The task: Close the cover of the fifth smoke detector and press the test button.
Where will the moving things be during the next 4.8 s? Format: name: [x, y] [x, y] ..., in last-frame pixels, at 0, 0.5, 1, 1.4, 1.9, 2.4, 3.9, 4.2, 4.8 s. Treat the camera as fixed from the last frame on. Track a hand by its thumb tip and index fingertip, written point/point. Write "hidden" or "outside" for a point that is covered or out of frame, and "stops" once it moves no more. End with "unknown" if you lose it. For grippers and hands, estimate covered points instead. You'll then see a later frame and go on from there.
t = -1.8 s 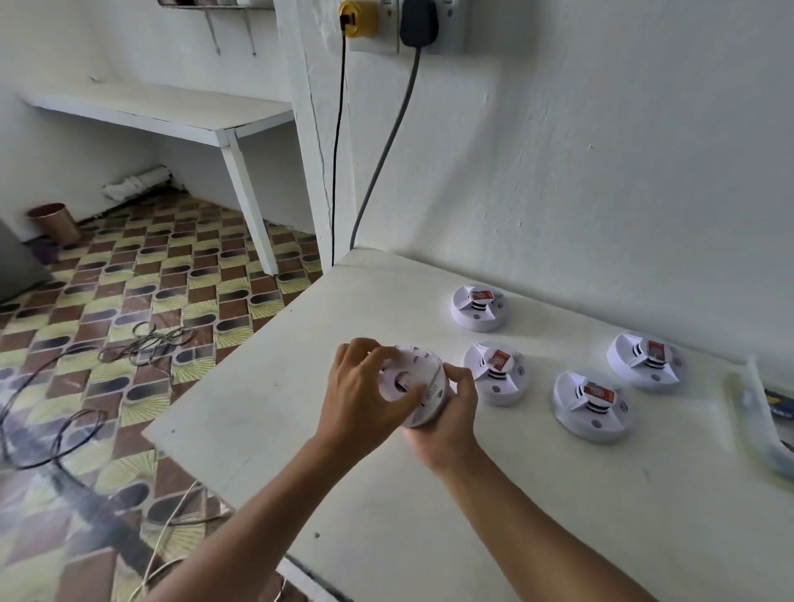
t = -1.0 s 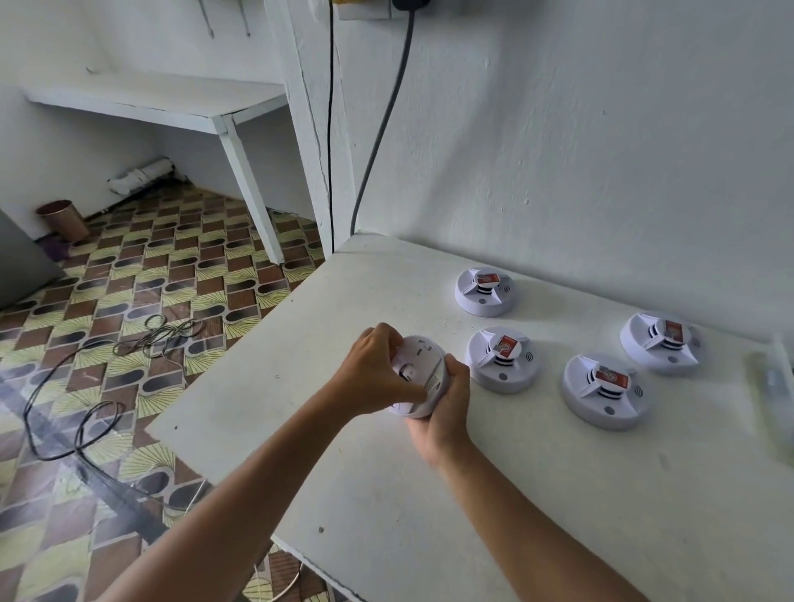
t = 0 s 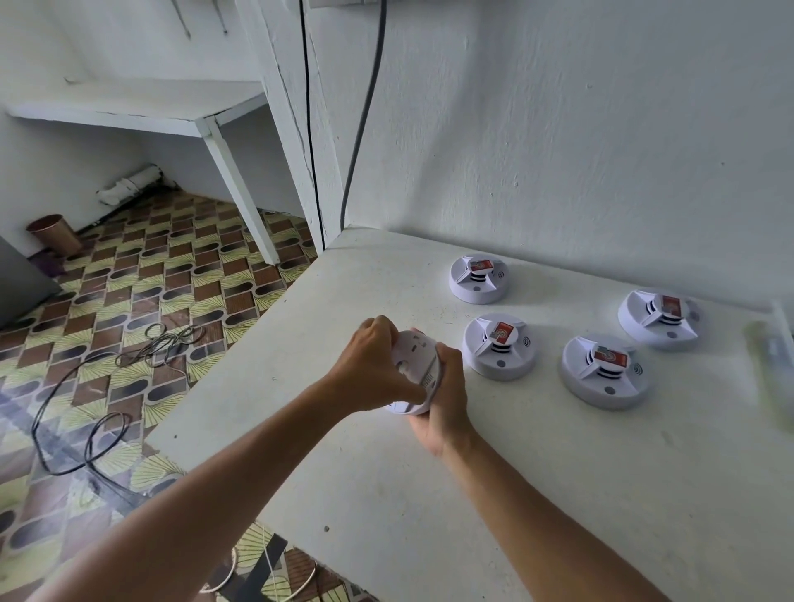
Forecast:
white round smoke detector: [413, 371] [374, 381] [349, 374] [342, 384] [345, 384] [347, 384] [351, 386] [363, 387] [424, 402]
white detector back cover: [416, 367] [374, 380] [353, 369] [349, 377] [350, 377] [353, 378] [356, 380] [371, 381] hidden
left hand: [421, 390]/[396, 344] [349, 333]/[409, 355] [317, 350]/[366, 343] [321, 364]/[363, 349] [321, 355]/[365, 353] [322, 355]/[367, 355] [326, 358]/[374, 353] [351, 350]/[391, 360] [397, 397]/[394, 359]
right hand: [431, 344]/[397, 339] [389, 307]/[391, 353] [342, 391]/[348, 332] [334, 395]/[348, 349] [330, 392]/[353, 353] [328, 383]/[361, 349] [340, 389]/[385, 373] [369, 384]/[381, 369] [440, 418]/[430, 365]

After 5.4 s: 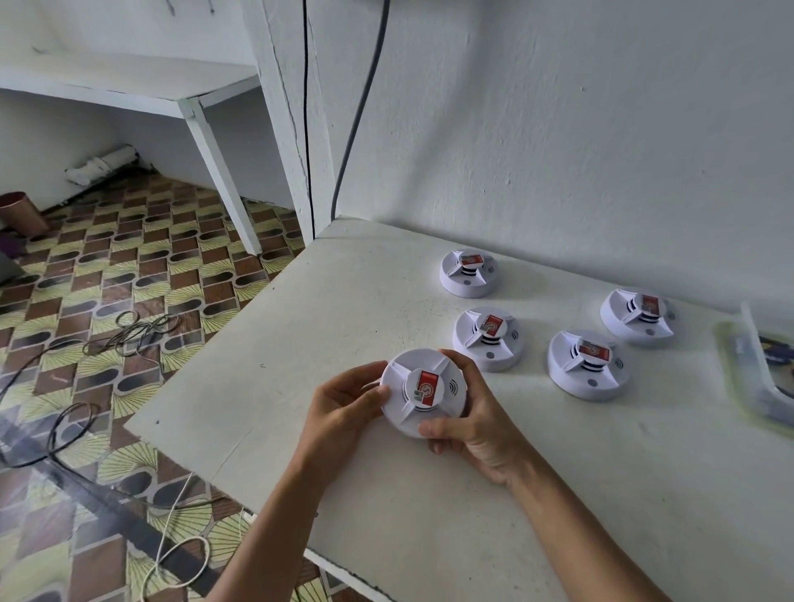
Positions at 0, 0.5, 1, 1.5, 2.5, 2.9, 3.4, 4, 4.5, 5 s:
right hand: [418, 434]/[426, 360] [419, 434]/[426, 361] [419, 435]/[427, 360] [419, 436]/[426, 359] [418, 435]/[427, 358] [419, 434]/[427, 359] [419, 434]/[427, 359] [419, 443]/[427, 359] [431, 448]/[424, 358] [430, 444]/[424, 355]

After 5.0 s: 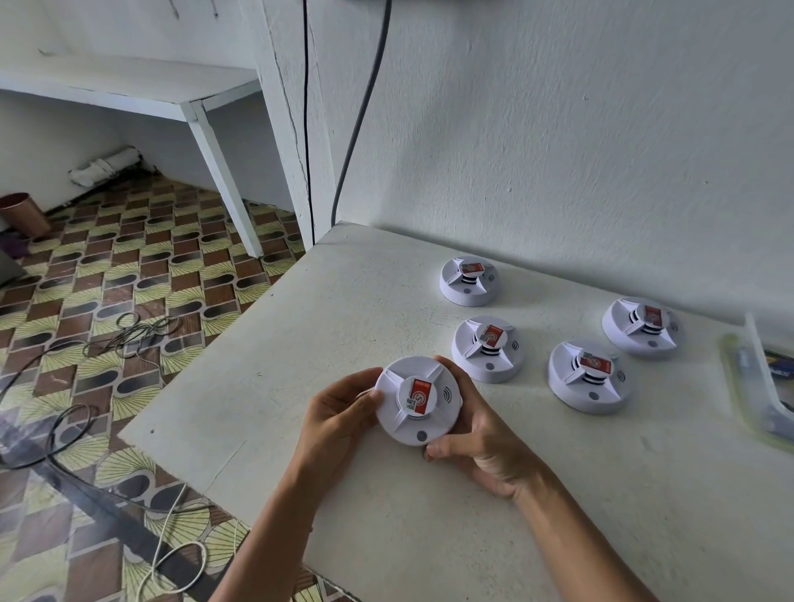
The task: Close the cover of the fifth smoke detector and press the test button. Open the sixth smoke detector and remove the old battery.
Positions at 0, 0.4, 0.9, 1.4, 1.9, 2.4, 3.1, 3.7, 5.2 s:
white round smoke detector: [418, 400] [417, 399] [418, 399] [417, 399] [417, 399] [417, 397] [425, 384] [540, 283] [544, 301]
white round smoke detector: [643, 325] [643, 325] [643, 325] [643, 325] [643, 325] [643, 325] [643, 325] [643, 325] [712, 298]
left hand: [386, 388]/[390, 374] [388, 388]/[392, 373] [389, 388]/[393, 373] [387, 388]/[391, 375] [387, 386]/[390, 374] [386, 386]/[389, 373] [392, 377]/[402, 364] [502, 269]/[499, 255] [752, 269]/[742, 273]
right hand: [428, 458]/[423, 367] [428, 455]/[422, 366] [427, 455]/[422, 364] [427, 455]/[422, 366] [425, 453]/[421, 365] [426, 450]/[422, 365] [427, 428]/[429, 362] [529, 306]/[554, 275] [761, 311]/[771, 289]

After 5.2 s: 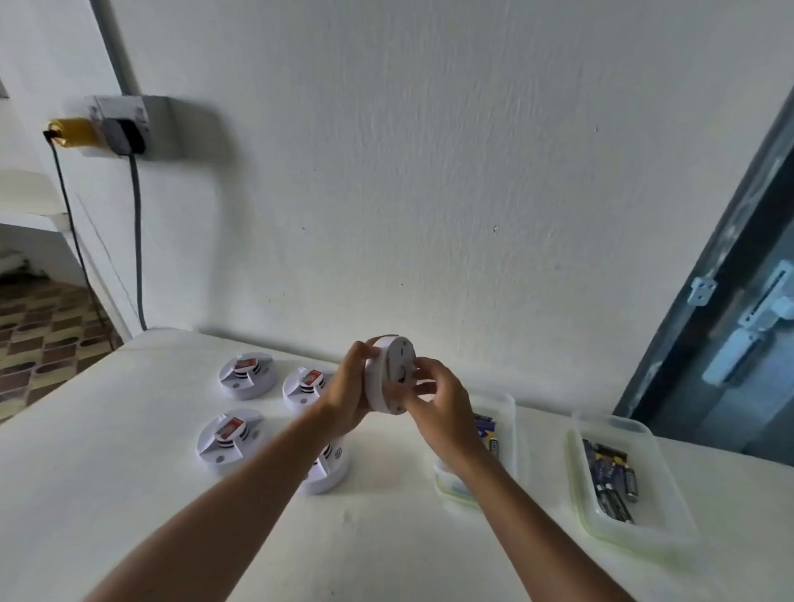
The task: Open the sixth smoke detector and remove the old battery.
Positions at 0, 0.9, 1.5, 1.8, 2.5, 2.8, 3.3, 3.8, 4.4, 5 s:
white round smoke detector: [388, 375] [332, 372] [272, 366] [341, 367] [578, 396] [598, 407] [568, 412] [555, 404] [542, 400] [527, 400]
white detector back cover: [399, 374] [356, 369] [366, 406] stops
white detector back cover: [399, 374] [356, 369] [366, 406] stops
black AA battery: hidden hidden [275, 383] [346, 384] [591, 421] [602, 428] hidden hidden hidden hidden
black AA battery: hidden hidden [274, 372] [345, 373] [598, 410] [593, 411] [584, 414] [576, 416] [561, 412] [592, 440]
left hand: [377, 353]/[404, 353] [320, 341]/[354, 352] [251, 338]/[279, 346] [319, 342]/[351, 349] [582, 374]/[599, 376] [610, 388]/[608, 367] [567, 384]/[584, 386] [551, 382]/[573, 393] [539, 375]/[552, 386] [522, 372]/[550, 384]
right hand: [393, 384]/[405, 365] [320, 380]/[351, 348] [366, 409]/[374, 402] [364, 381]/[356, 382] [592, 414]/[597, 418] [602, 423]/[616, 423] [608, 460]/[602, 450] [573, 427]/[570, 405] [568, 420]/[553, 402] [595, 437]/[591, 444]

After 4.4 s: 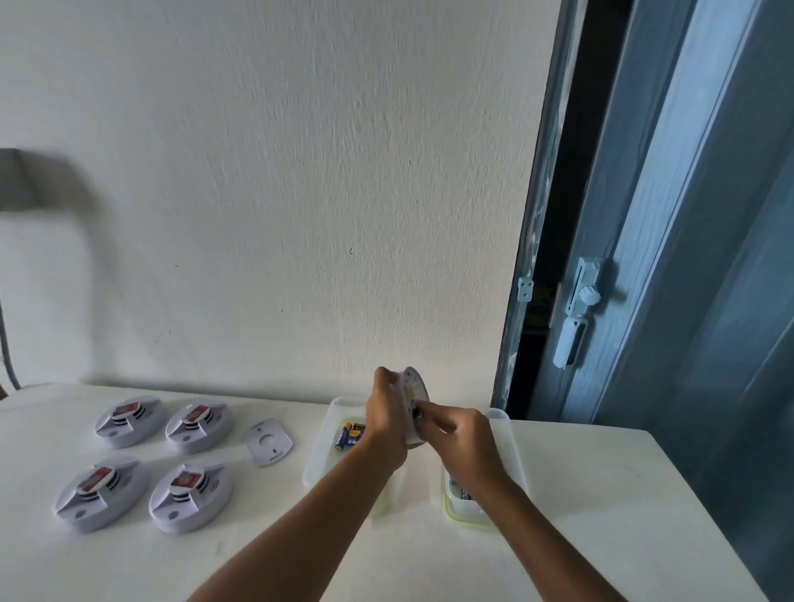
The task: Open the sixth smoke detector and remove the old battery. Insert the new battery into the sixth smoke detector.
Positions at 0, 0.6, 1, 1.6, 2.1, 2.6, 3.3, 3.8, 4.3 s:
white round smoke detector: [412, 405] [397, 407] [362, 416] [287, 424] [292, 414] [297, 410] [297, 406] [292, 393] [292, 397]
black AA battery: [418, 413] [462, 436] hidden hidden hidden hidden hidden hidden hidden
black AA battery: hidden hidden hidden hidden hidden [362, 403] [332, 401] [306, 410] [305, 412]
left hand: [400, 382]/[418, 390] [384, 381]/[411, 389] [346, 389]/[377, 395] [269, 398]/[300, 399] [272, 388]/[306, 390] [280, 386]/[311, 388] [274, 383]/[314, 382] [269, 372]/[308, 369] [267, 375]/[304, 370]
right hand: [424, 419]/[412, 405] [464, 433]/[461, 440] [456, 431]/[449, 437] [377, 445]/[364, 445] [347, 450]/[366, 446] [364, 387]/[343, 399] [325, 394]/[337, 389] [317, 391]/[322, 395] [345, 405]/[332, 388]

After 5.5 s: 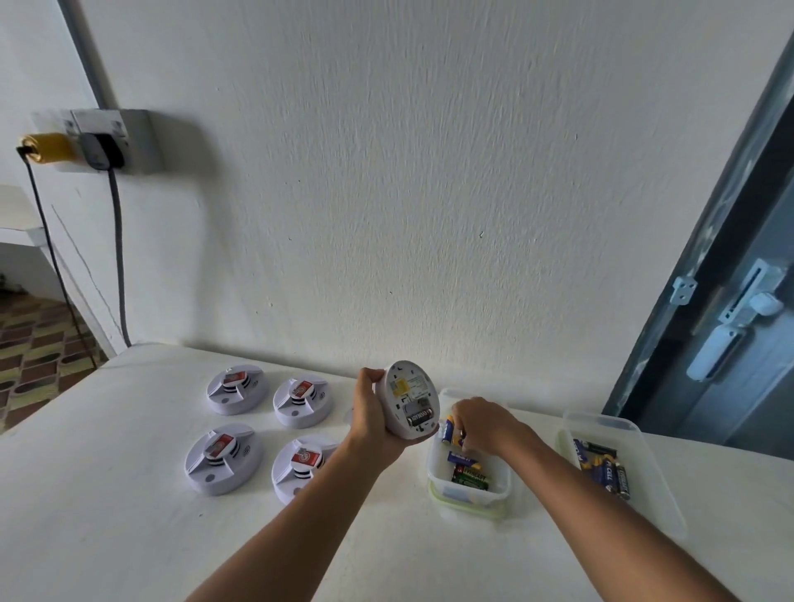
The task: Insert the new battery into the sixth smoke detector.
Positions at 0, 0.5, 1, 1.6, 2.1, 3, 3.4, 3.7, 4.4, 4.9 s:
white round smoke detector: [408, 401] [404, 396] [397, 396] [399, 394] [402, 397] [412, 373] [420, 367] [418, 357] [416, 356] [424, 359]
black AA battery: [421, 417] [416, 412] [410, 411] hidden hidden [428, 385] [424, 391] [420, 385] [417, 387] [424, 393]
black AA battery: hidden hidden [455, 408] [418, 398] [413, 403] [421, 377] [417, 379] [413, 369] [409, 370] [416, 375]
left hand: [388, 375]/[417, 375] [383, 370]/[413, 371] [376, 371]/[408, 373] [381, 367]/[416, 378] [388, 372]/[417, 385] [385, 350]/[424, 350] [392, 335]/[442, 344] [388, 320]/[441, 331] [385, 313]/[448, 328] [388, 312]/[459, 330]
right hand: [471, 444]/[465, 432] [471, 432]/[471, 434] [438, 398]/[428, 391] [416, 389]/[408, 396] [410, 390]/[406, 400] [399, 396]/[438, 366] [415, 368]/[441, 326] [423, 362]/[428, 316] [422, 358]/[430, 308] [432, 361]/[440, 306]

